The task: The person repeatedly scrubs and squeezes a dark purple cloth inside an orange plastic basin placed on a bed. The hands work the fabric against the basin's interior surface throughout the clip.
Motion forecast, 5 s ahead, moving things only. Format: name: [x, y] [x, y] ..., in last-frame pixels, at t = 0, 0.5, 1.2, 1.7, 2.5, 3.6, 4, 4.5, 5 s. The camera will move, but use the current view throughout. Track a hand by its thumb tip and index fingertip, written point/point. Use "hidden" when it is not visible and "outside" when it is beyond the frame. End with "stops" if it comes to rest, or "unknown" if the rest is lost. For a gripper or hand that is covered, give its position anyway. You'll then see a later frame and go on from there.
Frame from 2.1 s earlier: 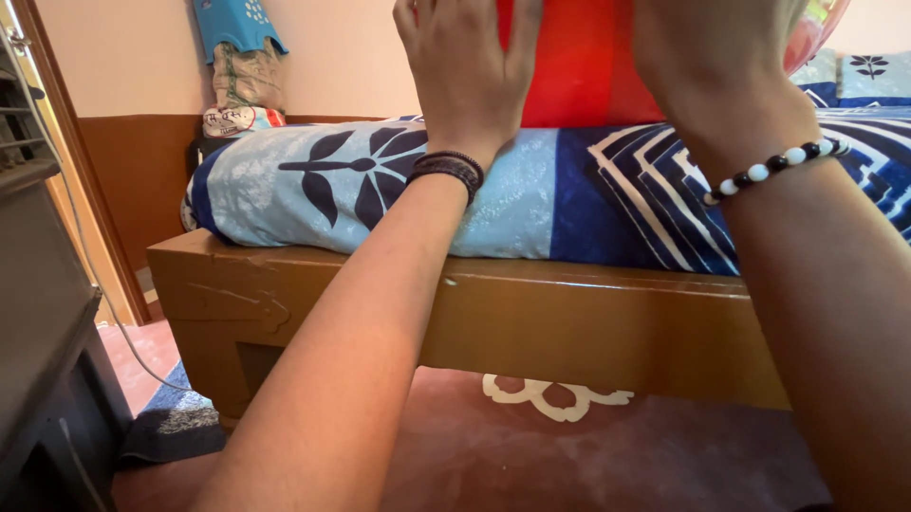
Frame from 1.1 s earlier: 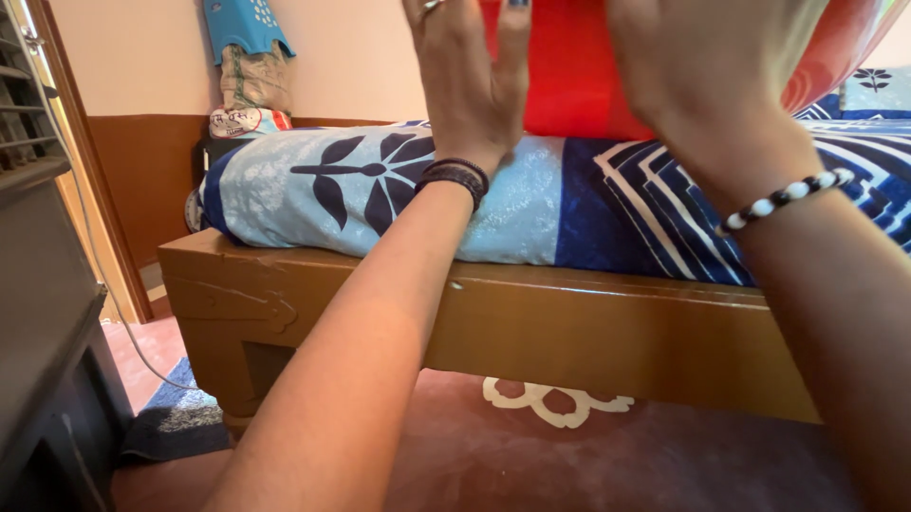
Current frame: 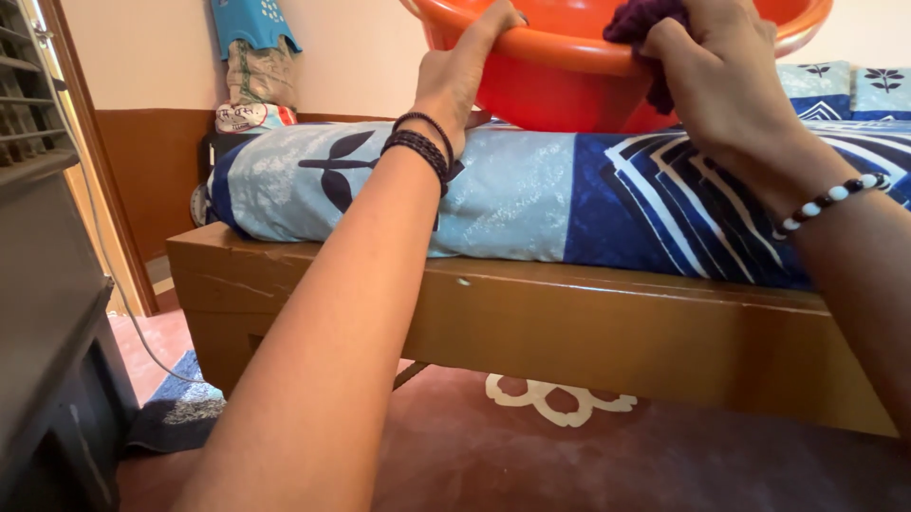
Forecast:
orange plastic basin: [615, 36] [619, 22] [638, 19] [637, 29] [637, 33] [638, 30] [634, 33] [634, 34] [637, 42]
dark purple cloth: [648, 31] [628, 75] [588, 64] [630, 75] [619, 73] [623, 64] [636, 65] [620, 63] [614, 58]
left hand: [512, 23]/[501, 38] [551, 58]/[534, 59] [542, 58]/[536, 65] [544, 60]/[542, 66] [544, 59]/[542, 65] [541, 53]/[535, 58] stops
right hand: [662, 29]/[634, 35] [634, 70]/[613, 85] [589, 49]/[573, 62] [654, 57]/[636, 77] [637, 62]/[632, 76] [627, 80]/[645, 84] [662, 69]/[658, 75] [622, 72]/[625, 71] [614, 78]/[623, 82]

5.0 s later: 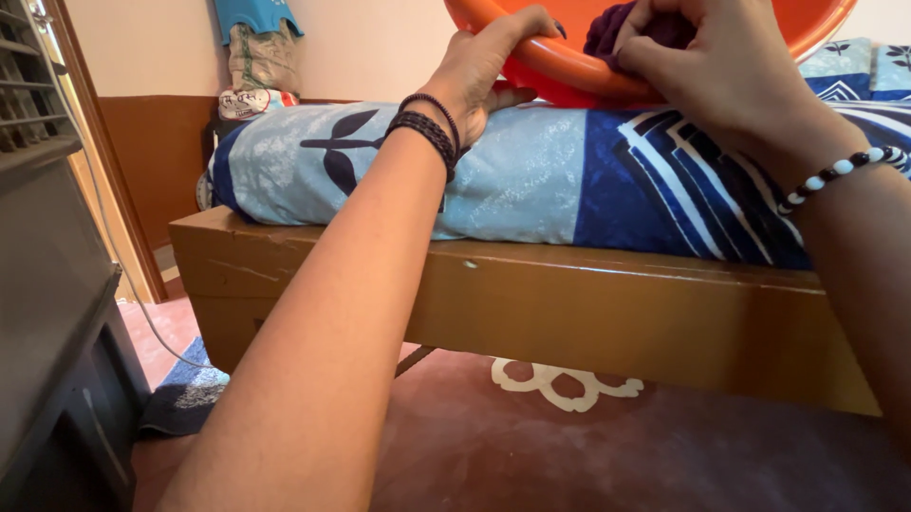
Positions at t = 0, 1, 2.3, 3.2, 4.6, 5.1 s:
orange plastic basin: [648, 14] [636, 34] [638, 23] [719, 26] [679, 17] [699, 10]
dark purple cloth: [623, 31] [628, 35] [699, 35] [656, 25] [752, 60] [617, 47]
left hand: [546, 26]/[536, 31] [544, 21]/[550, 35] [507, 3]/[497, 23] [539, 6]/[511, 42] [540, 21]/[543, 45] [536, 25]/[542, 51]
right hand: [622, 52]/[632, 56] [616, 43]/[620, 49] [678, 91]/[667, 50] [615, 49]/[649, 24] [713, 61]/[726, 70] [601, 63]/[613, 65]

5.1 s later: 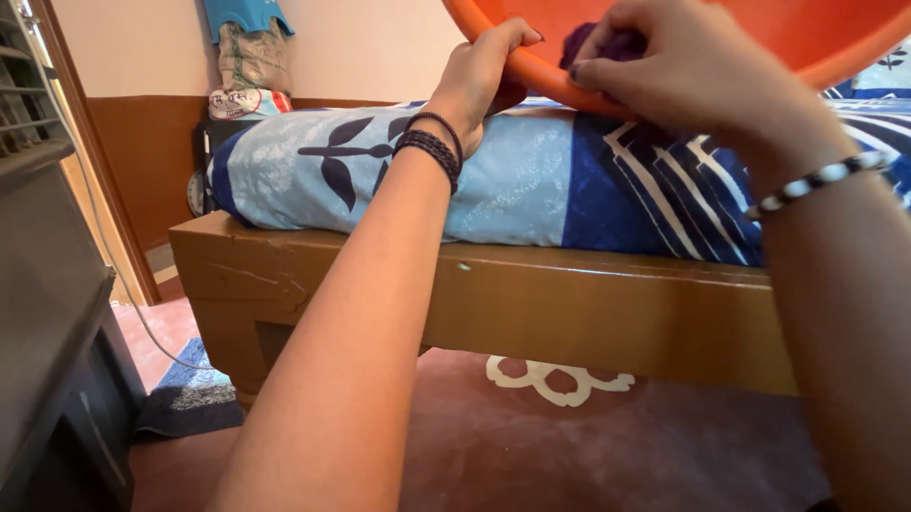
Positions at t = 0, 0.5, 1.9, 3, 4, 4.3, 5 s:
orange plastic basin: [683, 14] [664, 15] [661, 17] [727, 29] [683, 26] [677, 25] [663, 26]
dark purple cloth: [605, 50] [671, 69] [639, 65] [595, 37] [587, 48] [592, 47] [652, 54]
left hand: [526, 28]/[532, 53] [524, 34]/[528, 54] [498, 12]/[502, 46] [564, 23]/[544, 93] [535, 18]/[538, 55] [533, 15]/[536, 56] [541, 27]/[538, 72]
right hand: [590, 66]/[601, 68] [642, 101]/[640, 91] [625, 111]/[603, 76] [577, 76]/[599, 13] [568, 55]/[559, 36] [562, 79]/[565, 49] [626, 75]/[651, 66]

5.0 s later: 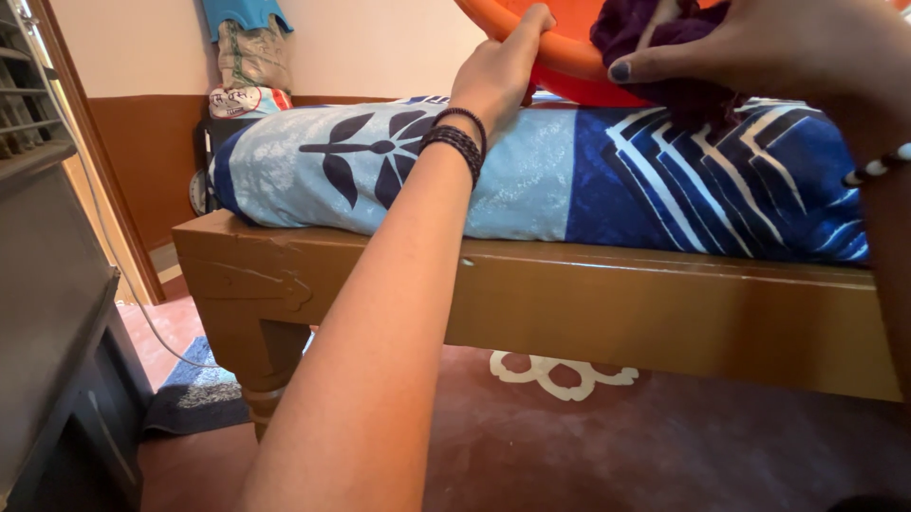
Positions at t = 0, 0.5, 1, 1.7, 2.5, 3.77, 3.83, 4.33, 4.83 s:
orange plastic basin: [669, 17] [671, 18] [675, 18] [669, 17] [658, 18] [669, 23] [673, 23] [688, 23] [648, 27]
dark purple cloth: [658, 46] [650, 38] [639, 47] [649, 58] [640, 65] [647, 42] [633, 42] [592, 40] hidden
left hand: [544, 19]/[541, 66] [546, 19]/[537, 54] [546, 21]/[540, 61] [544, 21]/[543, 65] [519, 9]/[507, 59] [561, 14]/[516, 77] [568, 17]/[522, 81] [564, 13]/[527, 68] [545, 14]/[524, 68]
right hand: [632, 67]/[656, 58] [624, 62]/[657, 31] [608, 71]/[638, 23] [638, 100]/[646, 28] [628, 110]/[633, 44] [628, 71]/[651, 24] [620, 71]/[641, 25] [597, 67]/[608, 16] unknown

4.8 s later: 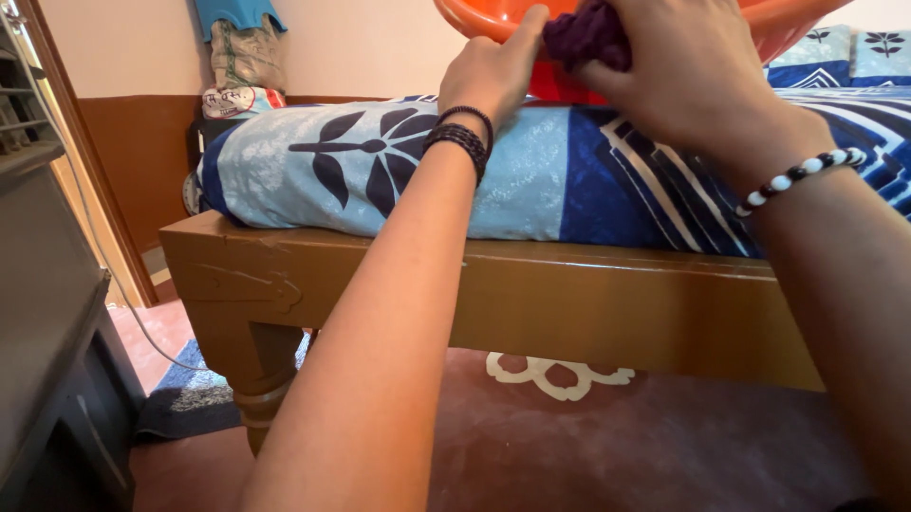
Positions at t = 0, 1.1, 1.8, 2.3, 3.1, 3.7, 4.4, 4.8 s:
dark purple cloth: hidden [650, 43] [632, 54] [622, 49] [608, 50] [652, 31] [675, 12] [644, 26]
left hand: [538, 13]/[517, 66] outside/[494, 45] outside/[478, 50] outside/[489, 49] [541, 41]/[542, 23] [537, 15]/[512, 54] outside/[500, 56] [536, 20]/[494, 47]

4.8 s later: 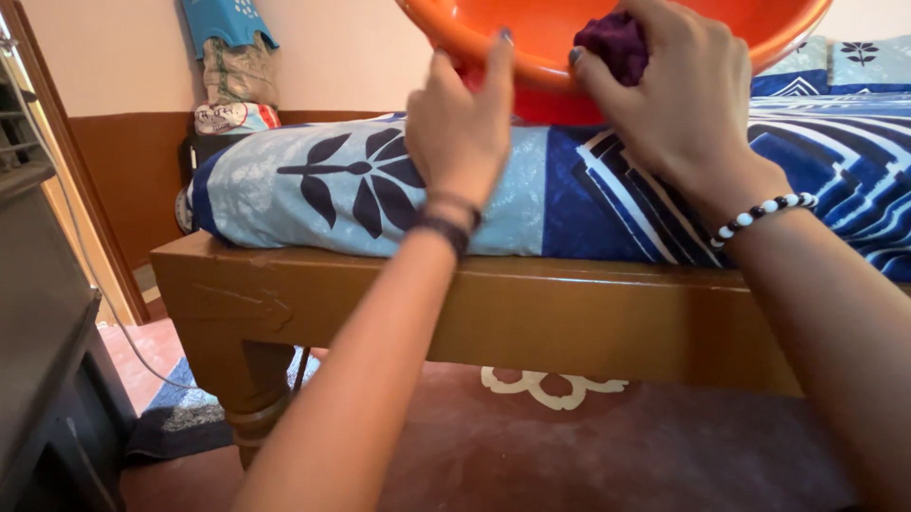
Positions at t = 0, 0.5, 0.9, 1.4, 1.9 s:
orange plastic basin: [612, 28] [610, 10] [610, 13] [610, 4] [607, 3]
left hand: [510, 40]/[474, 65] [565, 317]/[477, 211] [419, 338]/[360, 262] [399, 326]/[358, 254] [477, 200]/[427, 101]
right hand: [589, 57]/[614, 29] [590, 56]/[630, 44] [593, 46]/[629, 44] [594, 51]/[633, 50] [593, 53]/[636, 49]

